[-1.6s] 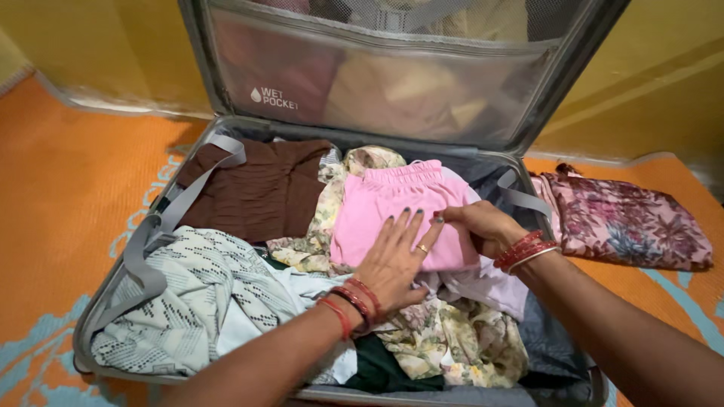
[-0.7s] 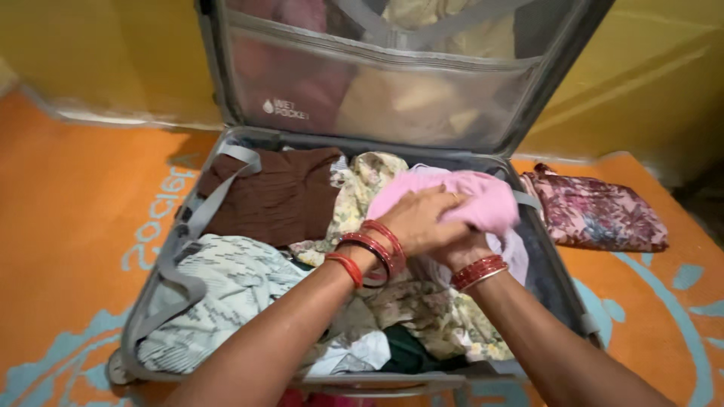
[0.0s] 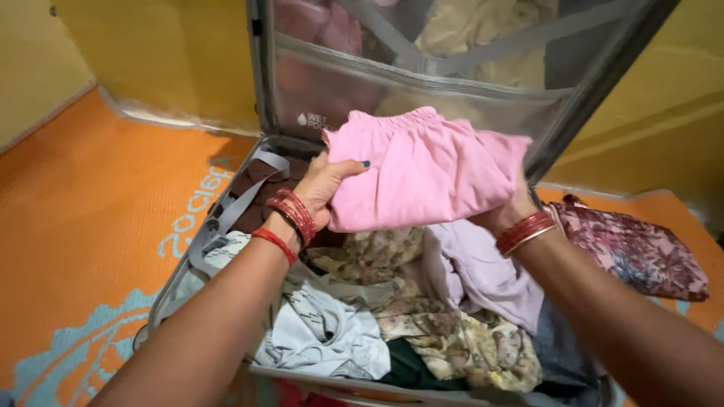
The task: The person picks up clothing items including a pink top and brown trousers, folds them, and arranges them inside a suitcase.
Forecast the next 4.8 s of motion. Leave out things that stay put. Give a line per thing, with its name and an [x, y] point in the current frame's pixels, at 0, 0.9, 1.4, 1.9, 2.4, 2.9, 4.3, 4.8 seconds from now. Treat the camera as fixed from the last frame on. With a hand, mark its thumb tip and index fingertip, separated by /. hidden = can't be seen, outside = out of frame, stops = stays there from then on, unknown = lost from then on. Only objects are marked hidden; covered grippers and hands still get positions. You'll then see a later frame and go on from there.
folded pink shorts with elastic waist: [424, 170] [664, 233] [700, 322] [691, 345] [705, 347] [684, 359] stops
lilac button-up shirt: [481, 269] [481, 269] [481, 269] [481, 269] [481, 269] [481, 269] [481, 269] [478, 249]
left hand: [364, 166]/[363, 149] [598, 223]/[589, 212] [638, 302]/[612, 293] [665, 357]/[623, 295] [683, 384]/[656, 321] [691, 385]/[676, 325] [409, 240]/[403, 218] [397, 247]/[390, 243]
right hand: [488, 128]/[441, 134] outside/[706, 196] outside [713, 357]/outside outside/[722, 331] [700, 337]/[716, 314] [504, 252]/[501, 233] [479, 249]/[479, 244]

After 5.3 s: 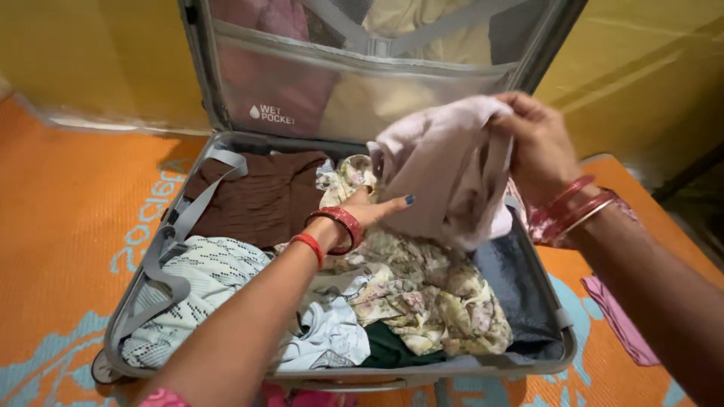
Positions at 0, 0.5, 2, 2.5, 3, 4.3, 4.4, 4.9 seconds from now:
lilac button-up shirt: [443, 170] [486, 127] [408, 230] [394, 222] [384, 239] [389, 218] [387, 198] [409, 228]
left hand: [407, 203]/[369, 191] [417, 142]/[417, 131] [390, 200]/[366, 186] [302, 107]/[305, 115] [329, 205]/[300, 194] [315, 180]/[310, 183] [301, 155]/[301, 162] [317, 213]/[325, 197]
right hand: [492, 124]/[483, 114] outside [482, 179]/[465, 168] [534, 151]/[525, 140] [532, 155]/[521, 134] [481, 185]/[472, 187] [499, 168]/[482, 170] [487, 214]/[485, 213]

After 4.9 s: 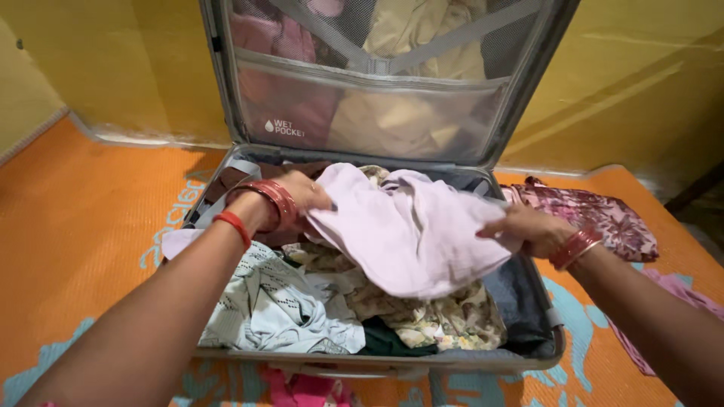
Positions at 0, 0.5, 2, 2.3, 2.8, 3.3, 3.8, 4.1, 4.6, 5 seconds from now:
lilac button-up shirt: [405, 232] [399, 263] [399, 268] [397, 270] [398, 273] [401, 270] stops
left hand: [317, 217]/[325, 202] [360, 237]/[360, 238] [409, 253]/[406, 249] [406, 250]/[413, 228] [407, 266]/[409, 260] [399, 271]/[400, 266] [393, 273]/[393, 265] [395, 268]/[393, 254] [400, 257]/[398, 247] [409, 251]/[412, 244]
right hand: [483, 218]/[483, 218] [455, 248]/[462, 244] [431, 256]/[427, 262] [432, 257]/[429, 263] [436, 264]/[442, 245] [432, 271]/[427, 266] [413, 264]/[413, 259] [407, 259]/[410, 255] [405, 255]/[413, 259] [429, 250]/[429, 252]

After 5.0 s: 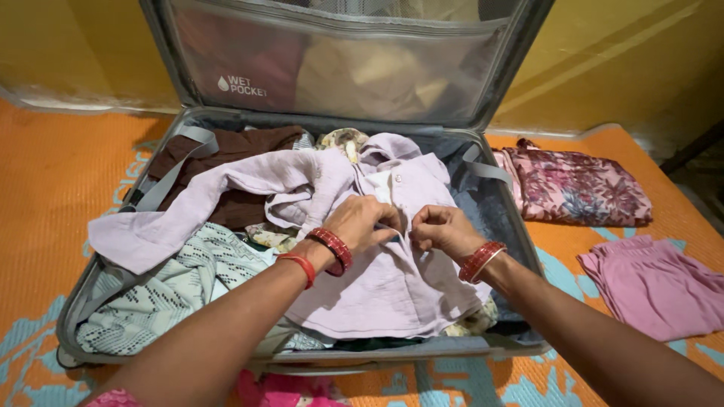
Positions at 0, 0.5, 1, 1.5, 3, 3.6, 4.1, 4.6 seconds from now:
left hand: [391, 234]/[394, 226] [388, 233]/[390, 227] [384, 241]/[391, 228] [383, 249]/[385, 237] [393, 222]/[394, 215] [391, 231]/[387, 216] [383, 224]/[384, 223] [388, 207]/[379, 217]
right hand: [414, 232]/[414, 234] [404, 236]/[401, 238] [407, 239]/[402, 242] [404, 256]/[398, 256] [405, 223]/[407, 229] [404, 224]/[399, 227] [401, 228]/[397, 230] [400, 215]/[397, 217]

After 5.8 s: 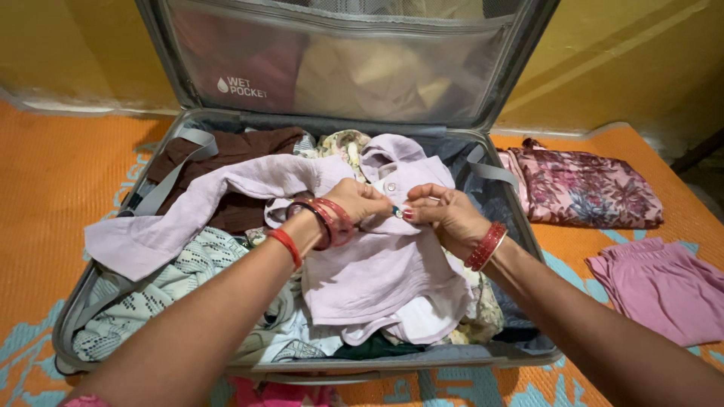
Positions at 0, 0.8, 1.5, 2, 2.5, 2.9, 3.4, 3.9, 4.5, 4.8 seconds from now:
lilac button-up shirt: [382, 243] [377, 239] [388, 215] [432, 58] outside [372, 265] [362, 264] [358, 251] [354, 257] [353, 255]
left hand: [390, 208]/[384, 213] [300, 180]/[280, 189] [315, 152]/[324, 162] outside outside [236, 302]/[258, 291] [307, 184]/[258, 153] [311, 154]/[290, 154] [336, 193]/[355, 177] [323, 188]/[332, 184]
right hand: [410, 212]/[408, 197] [454, 212]/[452, 214] [478, 166]/[466, 166] outside outside [500, 268]/[478, 270] [420, 201]/[418, 197] [422, 162]/[417, 156] [393, 181]/[389, 169] [370, 235]/[372, 238]

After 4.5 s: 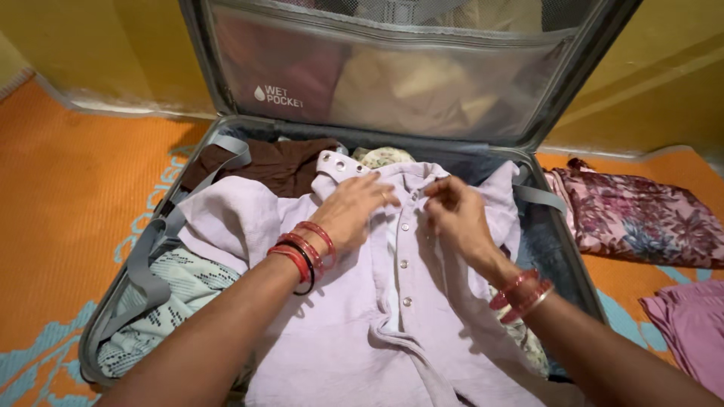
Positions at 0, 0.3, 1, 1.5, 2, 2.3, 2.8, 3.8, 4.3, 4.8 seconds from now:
lilac button-up shirt: [385, 283] [384, 281] [383, 280] [382, 278] [384, 277] [387, 274] [387, 280] [382, 286] [375, 282] [370, 295]
left hand: [368, 214]/[389, 198] [356, 208]/[364, 203] [362, 197]/[375, 177] [378, 207]/[357, 200] [384, 202]/[378, 198] [392, 224]/[392, 205] [388, 228]/[397, 217] [354, 198]/[350, 188] [275, 193]/[256, 161] [243, 166]/[232, 167]
right hand: [430, 205]/[426, 191] [404, 263]/[405, 265] [406, 322]/[432, 335] [407, 227]/[392, 204] [401, 221]/[395, 203] [406, 220]/[402, 210] [499, 209]/[510, 201] [430, 206]/[424, 221] [490, 104]/[496, 91] [554, 74]/[515, 24]

